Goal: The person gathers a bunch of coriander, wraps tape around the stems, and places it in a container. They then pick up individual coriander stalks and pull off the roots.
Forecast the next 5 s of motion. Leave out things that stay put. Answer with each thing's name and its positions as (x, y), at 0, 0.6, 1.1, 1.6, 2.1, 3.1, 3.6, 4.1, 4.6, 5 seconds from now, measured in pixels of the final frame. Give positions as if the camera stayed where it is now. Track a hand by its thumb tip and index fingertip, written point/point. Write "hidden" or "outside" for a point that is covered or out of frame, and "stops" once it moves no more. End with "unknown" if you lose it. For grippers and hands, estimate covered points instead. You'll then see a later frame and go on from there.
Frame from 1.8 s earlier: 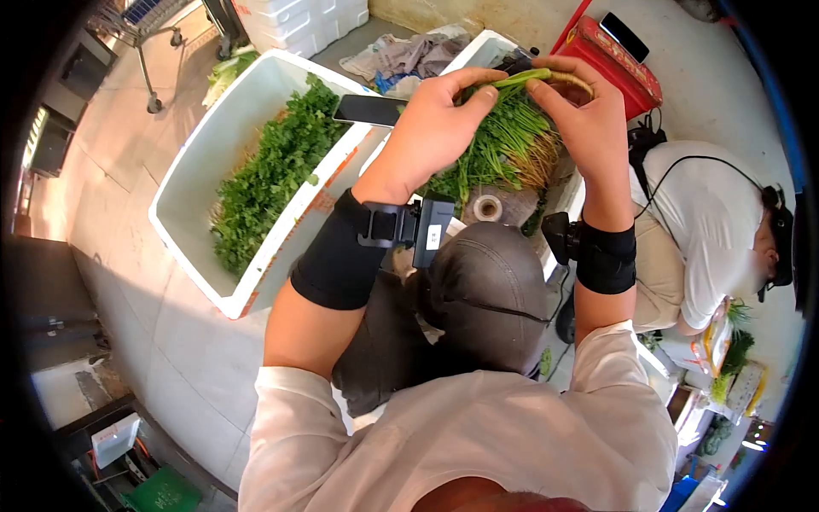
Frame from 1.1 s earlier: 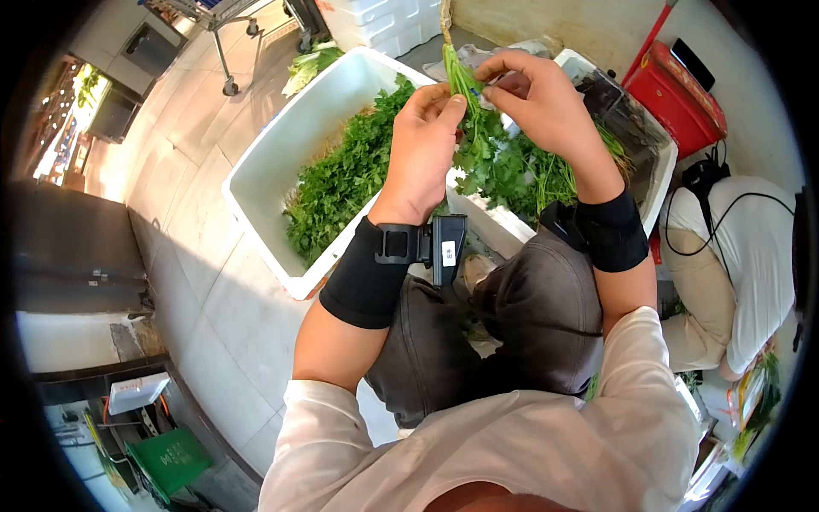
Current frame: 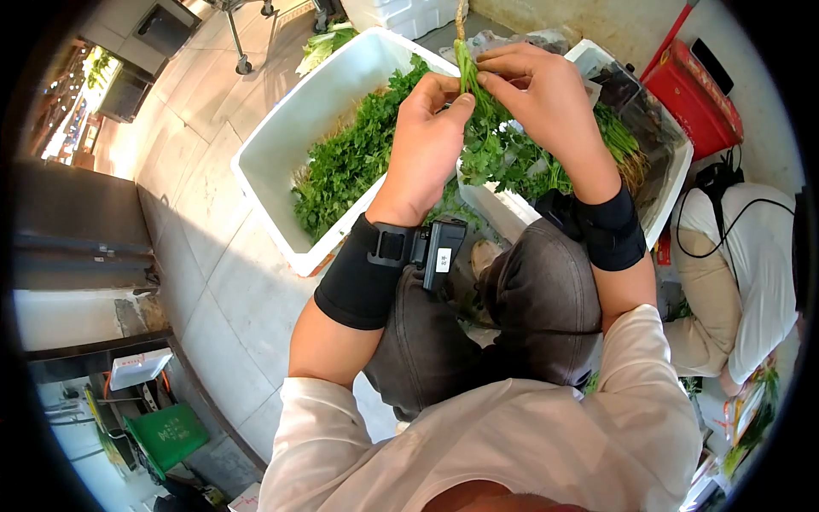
coriander stalk with long pale root: (477, 100) (476, 90) (474, 90) (478, 97) (478, 110) (467, 127) (448, 126) (398, 133) (376, 110) (383, 100)
left hand: (473, 93)/(473, 88) (469, 92)/(465, 86) (474, 82)/(477, 65) (475, 81)/(468, 67) (469, 73)/(470, 70) (458, 74)/(471, 80) (437, 78)/(460, 83) (381, 94)/(402, 100) (345, 88)/(362, 77) (358, 87)/(372, 73)
right hand: (486, 74)/(486, 61) (484, 72)/(485, 62) (481, 85)/(486, 81) (488, 81)/(499, 75) (490, 79)/(488, 63) (481, 78)/(478, 62) (463, 72)/(458, 59) (442, 61)/(438, 52) (395, 120)/(387, 97) (409, 102)/(405, 86)

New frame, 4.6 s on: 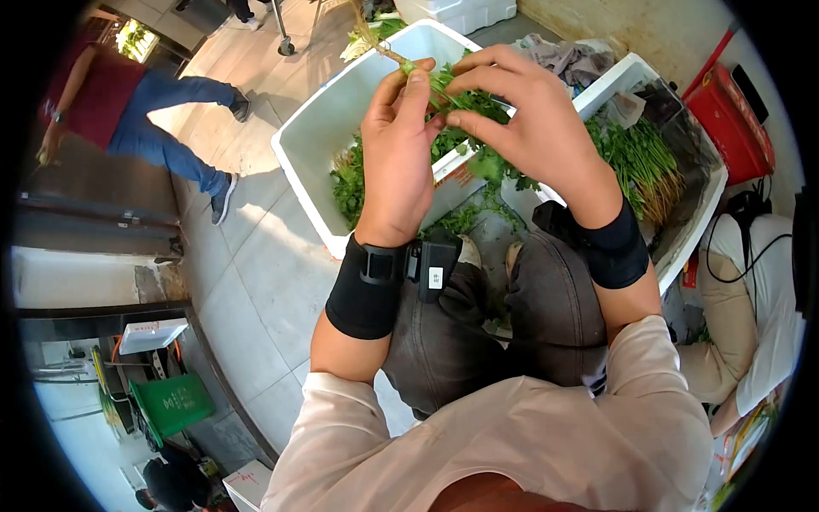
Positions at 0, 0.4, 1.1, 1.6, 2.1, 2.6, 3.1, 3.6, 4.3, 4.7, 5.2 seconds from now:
coriander stalk with long pale root: (444, 97) (451, 89) (465, 79) (480, 73) (486, 90) (488, 112) (482, 121) (489, 117) (493, 126) (484, 127) (487, 133)
left hand: (414, 71)/(430, 63) (429, 72)/(441, 60) (439, 72)/(448, 53) (466, 72)/(475, 53) (471, 77)/(472, 67) (469, 68)/(479, 61) (457, 66)/(470, 66) (472, 70)/(482, 63) (483, 81)/(496, 76) (469, 77)/(490, 81) (478, 76)/(490, 93)
right hand: (464, 109)/(458, 85) (477, 93)/(474, 77) (494, 84)/(493, 65) (499, 87)/(496, 66) (510, 82)/(509, 65) (500, 89)/(496, 66) (498, 96)/(485, 71) (498, 78)/(494, 60) (505, 76)/(501, 57) (500, 87)/(486, 66) (501, 91)/(495, 75)

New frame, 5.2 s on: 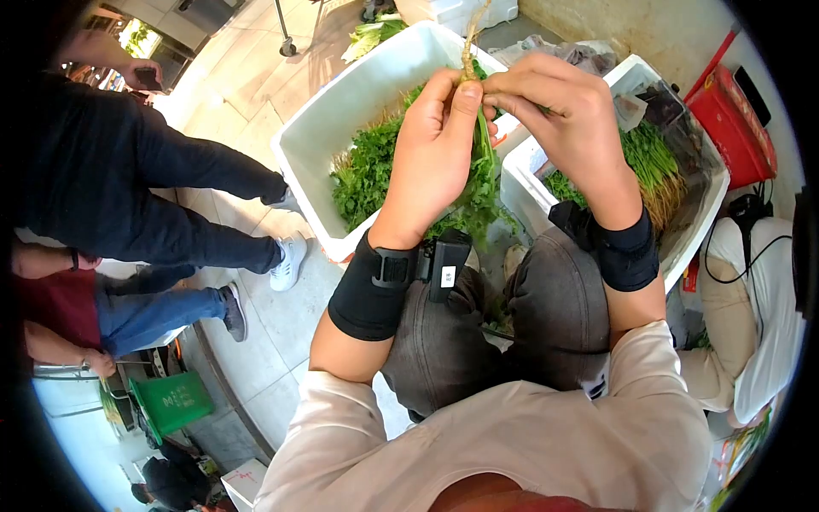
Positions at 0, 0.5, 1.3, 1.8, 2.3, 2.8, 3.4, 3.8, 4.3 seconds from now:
coriander stalk with long pale root: (484, 137) (494, 107) (455, 111) (437, 107) (472, 106) (471, 105) (467, 91) (468, 86) (482, 93)
left hand: (475, 80)/(488, 96) (494, 87)/(496, 100) (420, 63)/(439, 62) (395, 67)/(402, 61) (431, 64)/(445, 60) (424, 60)/(444, 60) (429, 61)/(446, 58) (429, 61)/(445, 59) (455, 70)/(458, 60)
right hand: (498, 95)/(491, 78) (516, 91)/(510, 73) (524, 115)/(520, 108) (517, 119)/(506, 103) (507, 109)/(493, 89) (506, 100)/(486, 81) (499, 119)/(494, 104) (506, 95)/(505, 82) (507, 96)/(506, 83)

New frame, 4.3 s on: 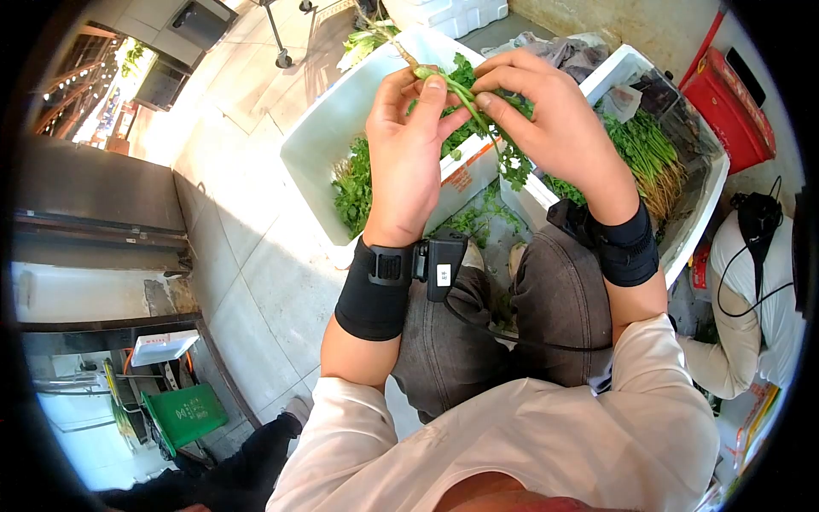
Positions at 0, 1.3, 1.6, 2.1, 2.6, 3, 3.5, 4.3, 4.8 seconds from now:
coriander stalk with long pale root: (463, 97) (470, 123) (468, 122) (468, 122) (479, 119) (469, 101) (477, 129) (481, 100) (428, 100)
left hand: (434, 76)/(437, 66) (457, 84)/(450, 81) (452, 82)/(449, 76) (459, 86)/(447, 74) (467, 87)/(456, 74) (467, 100)/(458, 75) (472, 91)/(472, 78) (485, 111)/(473, 99) (405, 75)/(404, 69)
right hand: (488, 98)/(487, 85) (501, 92)/(501, 66) (492, 104)/(494, 86) (500, 97)/(496, 89) (489, 108)/(489, 89) (498, 101)/(498, 86) (498, 100)/(498, 84) (523, 80)/(516, 66) (507, 142)/(500, 133)

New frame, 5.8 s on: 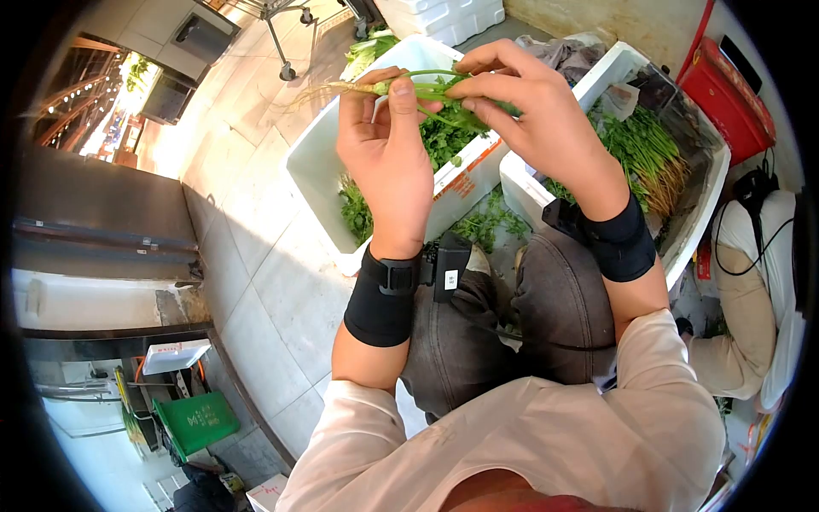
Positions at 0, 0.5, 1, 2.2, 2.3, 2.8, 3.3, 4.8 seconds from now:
coriander stalk with long pale root: (435, 91) (436, 96) (450, 98) (422, 96) (430, 94) (441, 97) (446, 91) (460, 91)
left hand: (403, 77)/(397, 66) (412, 82)/(411, 69) (455, 100)/(442, 72) (408, 86)/(388, 71) (419, 81)/(396, 66) (434, 84)/(409, 71) (439, 86)/(421, 73) (417, 68)/(419, 59)
right hand: (474, 102)/(461, 88) (479, 105)/(471, 90) (480, 110)/(478, 100) (473, 133)/(471, 117) (476, 123)/(474, 105) (479, 107)/(484, 92) (484, 97)/(493, 89) (536, 98)/(524, 68)

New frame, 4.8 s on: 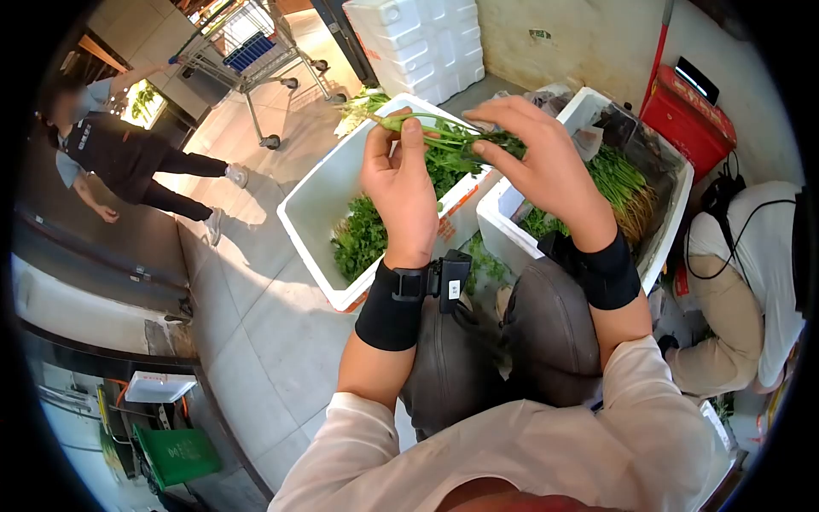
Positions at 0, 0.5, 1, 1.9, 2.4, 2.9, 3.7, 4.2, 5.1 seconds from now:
coriander stalk with long pale root: (438, 138) (444, 163) (426, 172) (417, 194) (442, 175) (505, 158) (518, 151) (523, 154) (538, 159)
coriander stalk with tan root: hidden hidden hidden hidden hidden (569, 217) (560, 216) (594, 157) (589, 168)
left hand: (408, 122)/(410, 115) (417, 126)/(428, 116) (395, 129)/(407, 128) (397, 143)/(406, 147) (428, 131)/(440, 134) (509, 134)/(513, 143) (525, 139)/(521, 138) (536, 150)/(534, 145) (553, 153)/(554, 152)
right hand: (490, 140)/(481, 119) (483, 135)/(472, 133) (472, 162)/(453, 156) (452, 185)/(437, 177) (569, 155)/(558, 131) (580, 204)/(574, 200) (565, 224)/(560, 219) (601, 156)/(596, 151) (599, 155)/(594, 151)

